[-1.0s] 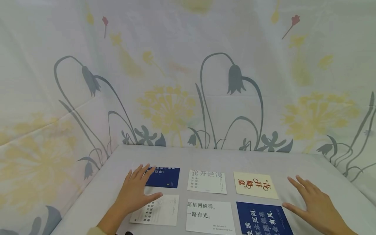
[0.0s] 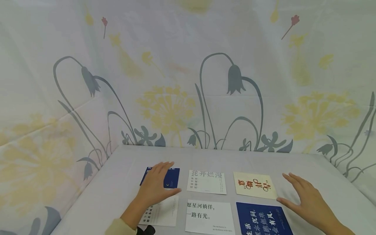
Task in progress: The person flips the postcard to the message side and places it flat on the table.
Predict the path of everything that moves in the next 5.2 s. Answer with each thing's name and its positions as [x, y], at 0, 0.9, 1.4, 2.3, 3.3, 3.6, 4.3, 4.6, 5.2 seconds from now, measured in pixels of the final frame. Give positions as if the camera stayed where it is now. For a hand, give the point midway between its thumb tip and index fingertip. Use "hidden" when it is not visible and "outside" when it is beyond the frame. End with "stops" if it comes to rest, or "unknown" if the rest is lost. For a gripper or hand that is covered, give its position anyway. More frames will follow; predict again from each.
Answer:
right hand: [280, 185] [273, 182] [273, 180] [267, 178] [263, 177] [263, 177] [263, 178] [266, 182] [267, 184]

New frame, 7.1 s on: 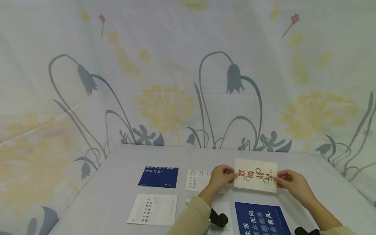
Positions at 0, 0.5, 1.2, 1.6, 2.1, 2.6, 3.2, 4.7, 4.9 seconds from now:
cream postcard with red characters and a white back: [256, 176] [256, 173] [255, 174] [254, 174] [253, 176] [253, 179] [253, 181] stops
left hand: [237, 173] [237, 171] [234, 171] [234, 170] [233, 169] [233, 170] [234, 174] [234, 180] [234, 180]

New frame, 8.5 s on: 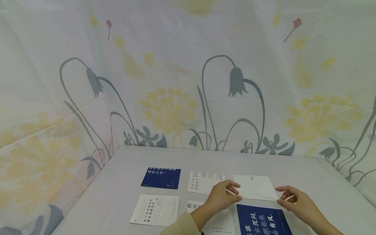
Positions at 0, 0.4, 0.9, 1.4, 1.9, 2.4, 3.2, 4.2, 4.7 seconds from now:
navy postcard with large pale characters and a white back: [264, 223] [264, 223] [264, 223] [264, 223] [265, 223] [264, 221] [266, 219] [266, 211] [266, 206]
left hand: [242, 191] [245, 201] [248, 220] [248, 223] [247, 224] [247, 223] [247, 215] [242, 201] [242, 201]
right hand: [277, 193] [275, 202] [275, 222] [277, 225] [277, 227] [278, 224] [280, 209] [290, 215] [292, 212]

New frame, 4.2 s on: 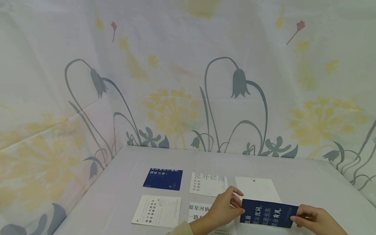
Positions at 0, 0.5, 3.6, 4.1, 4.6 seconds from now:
navy postcard with large pale characters and a white back: [269, 213] [269, 208] [267, 226] stops
left hand: [245, 203] [244, 203] [244, 217] [244, 217] [242, 212]

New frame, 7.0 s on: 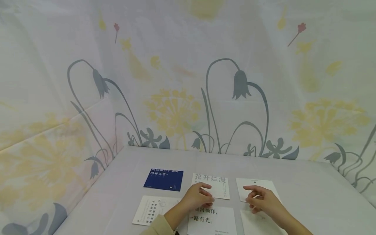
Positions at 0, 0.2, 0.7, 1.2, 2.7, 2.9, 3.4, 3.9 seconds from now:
left hand: [214, 193] [213, 191] [209, 189] [205, 186] [198, 182] [198, 183] stops
right hand: [246, 192] [243, 191] [237, 188] [232, 185] [223, 184] [223, 187] [224, 191] [223, 191]

